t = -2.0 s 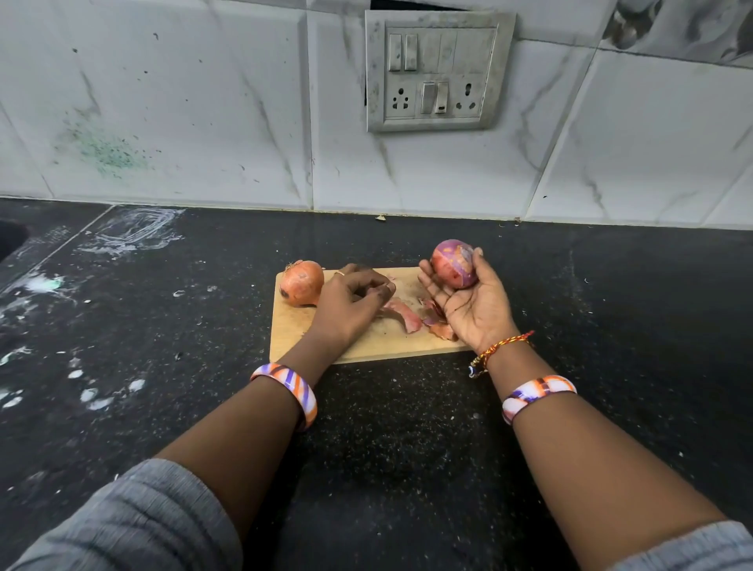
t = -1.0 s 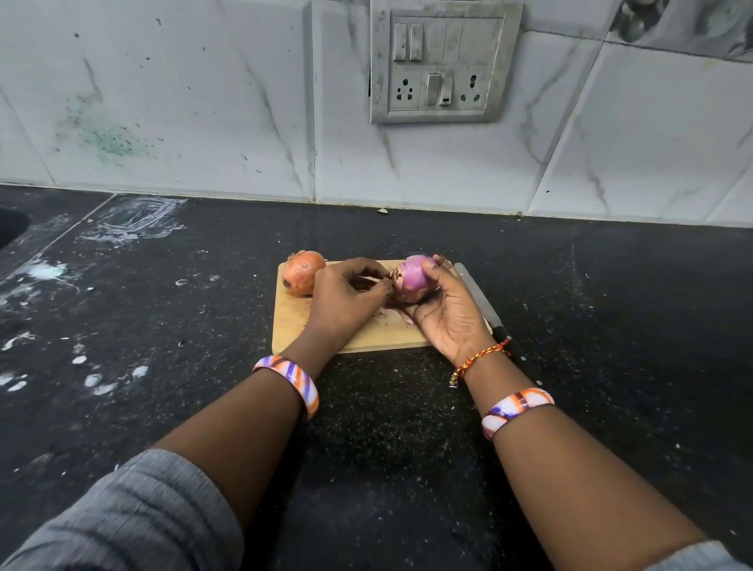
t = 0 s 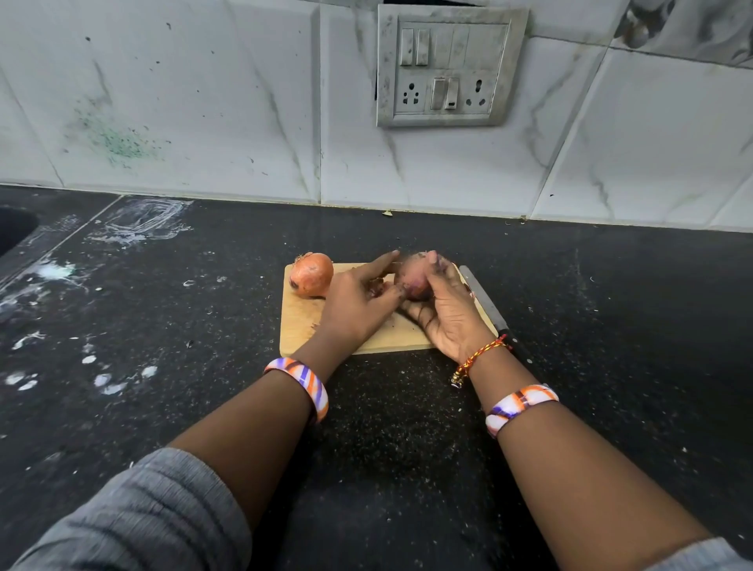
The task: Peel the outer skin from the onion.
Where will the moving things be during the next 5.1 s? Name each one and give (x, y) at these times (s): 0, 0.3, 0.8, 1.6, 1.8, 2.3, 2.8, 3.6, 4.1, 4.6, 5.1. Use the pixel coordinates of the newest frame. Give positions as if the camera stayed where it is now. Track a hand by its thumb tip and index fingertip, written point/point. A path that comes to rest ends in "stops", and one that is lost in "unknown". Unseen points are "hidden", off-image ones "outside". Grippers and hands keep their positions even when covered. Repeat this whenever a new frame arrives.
purple onion: (418, 274) (409, 274) (407, 272) (401, 277) (404, 277) (402, 277) (426, 270) (408, 275) (413, 278) (411, 278) (407, 281)
left hand: (400, 286)/(395, 251) (396, 285)/(390, 261) (392, 280)/(392, 283) (372, 270)/(372, 250) (388, 272)/(384, 249) (385, 274)/(389, 262) (366, 270)/(381, 264) (383, 280)/(382, 283) (396, 279)/(399, 254) (390, 278)/(388, 266) (377, 279)/(385, 271)
right hand: (421, 258)/(414, 257) (420, 263)/(411, 254) (405, 263)/(405, 251) (399, 267)/(400, 253) (400, 270)/(401, 252) (394, 276)/(399, 255) (439, 255)/(410, 263) (409, 267)/(411, 259) (422, 260)/(404, 264) (417, 263)/(410, 264) (414, 266)/(411, 265)

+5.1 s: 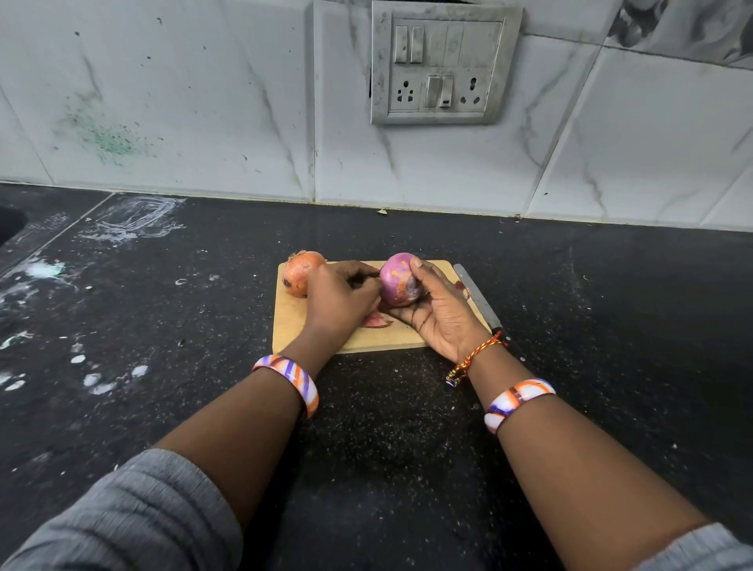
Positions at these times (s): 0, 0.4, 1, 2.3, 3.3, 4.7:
purple onion: (401, 279) (408, 275) (413, 280) (416, 276) (480, 243) (491, 217)
left hand: (371, 278)/(378, 269) (383, 274)/(383, 271) (400, 277)/(404, 252) (382, 283)/(391, 277) (452, 255)/(452, 248) (463, 233)/(460, 214)
right hand: (408, 264)/(405, 263) (412, 259)/(401, 260) (410, 263)/(401, 261) (416, 258)/(405, 259) (499, 213)/(471, 237) (511, 203)/(465, 229)

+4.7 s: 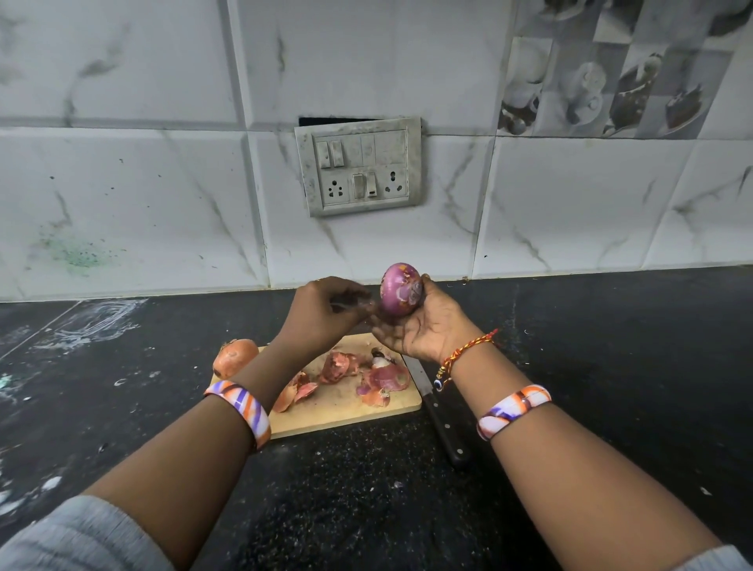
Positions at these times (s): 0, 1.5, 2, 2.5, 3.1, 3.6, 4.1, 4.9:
purple onion: (401, 290) (396, 289) (398, 286) (397, 288) (398, 284) (401, 277) (413, 270) (414, 276)
left hand: (372, 308)/(370, 290) (384, 290)/(385, 275) (389, 285)/(390, 274) (375, 284)/(381, 280) (389, 284)/(390, 283) (405, 267)/(386, 279) (374, 266)/(379, 258) (400, 271)/(402, 268)
right hand: (419, 274)/(377, 303) (395, 275)/(396, 266) (401, 269)/(396, 266) (400, 270)/(396, 269) (400, 267)/(399, 261) (399, 266)/(406, 256) (428, 243)/(413, 263) (422, 248)/(408, 266)

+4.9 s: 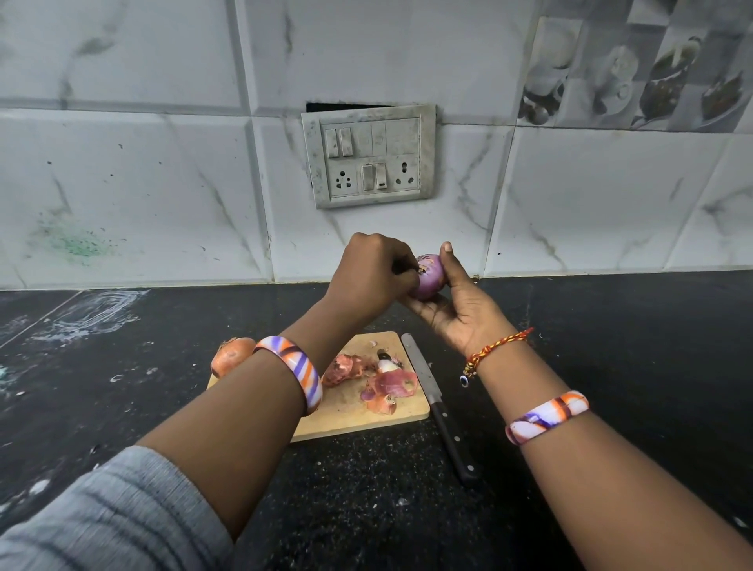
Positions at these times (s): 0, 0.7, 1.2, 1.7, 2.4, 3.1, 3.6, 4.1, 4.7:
left hand: (411, 271)/(413, 268) (402, 271)/(407, 269) (402, 261)/(410, 257) (416, 274)/(419, 275) (421, 259)/(419, 265) (399, 273)/(406, 264) (412, 276)/(416, 267) (372, 278)/(400, 264) (428, 264)/(444, 248)
right hand: (435, 246)/(420, 265) (433, 249)/(418, 270) (437, 243)/(422, 265) (436, 251)/(423, 265) (433, 254)/(424, 261) (456, 247)/(430, 269) (452, 249)/(414, 279) (462, 261)/(409, 295) (444, 266)/(407, 291)

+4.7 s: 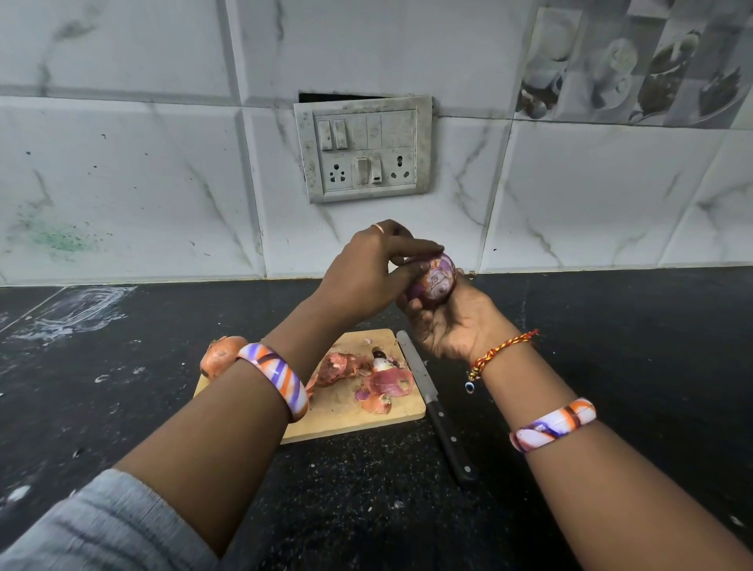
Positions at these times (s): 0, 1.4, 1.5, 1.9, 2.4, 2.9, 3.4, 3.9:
purple onion: (431, 278) (414, 288) (414, 288) (432, 275) (424, 275) (421, 281) (417, 290) (415, 309)
left hand: (425, 261)/(442, 245) (400, 271)/(401, 265) (397, 271)/(400, 268) (371, 270)/(396, 262) (421, 272)/(406, 272) (389, 265)/(399, 247) (415, 281)/(403, 276) (341, 326)/(321, 322)
right hand: (440, 263)/(404, 289) (433, 252)/(397, 314) (433, 254)/(398, 315) (462, 253)/(413, 293) (451, 244)/(411, 293) (442, 246)/(405, 302) (405, 255)/(403, 288) (404, 289)/(414, 299)

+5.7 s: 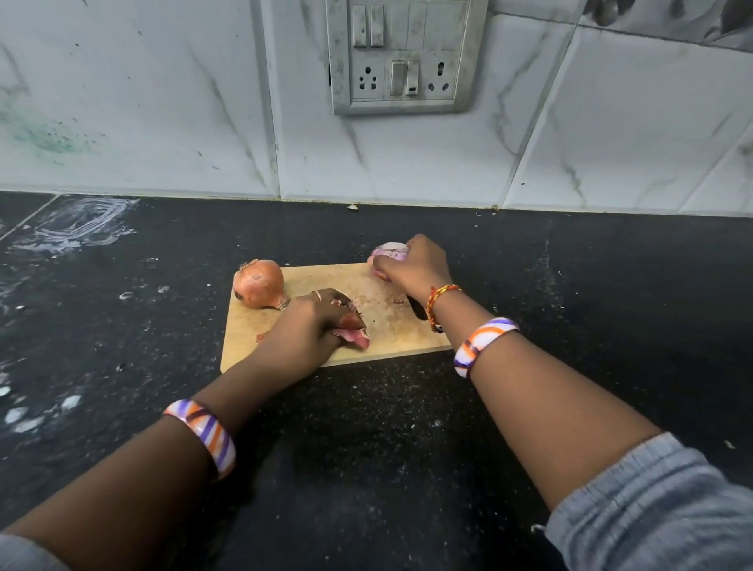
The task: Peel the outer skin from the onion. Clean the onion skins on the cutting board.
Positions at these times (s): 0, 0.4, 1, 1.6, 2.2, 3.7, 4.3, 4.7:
pile of onion skins: (348, 327) (324, 328) (194, 356) (160, 377) (181, 411) (181, 411) (176, 425) (139, 429)
left hand: (352, 335)/(369, 335) (322, 336)/(342, 333) (220, 386)/(236, 354) (204, 286)/(215, 286) (274, 266)/(287, 257) (237, 330)/(242, 326) (183, 371)/(180, 387) (145, 329)/(155, 336)
right hand: (371, 257)/(399, 251) (395, 245)/(410, 239) (276, 329)/(271, 311) (189, 370)/(192, 335) (295, 311)/(270, 288) (232, 429)/(244, 405) (204, 426)/(272, 369) (203, 405)/(208, 361)

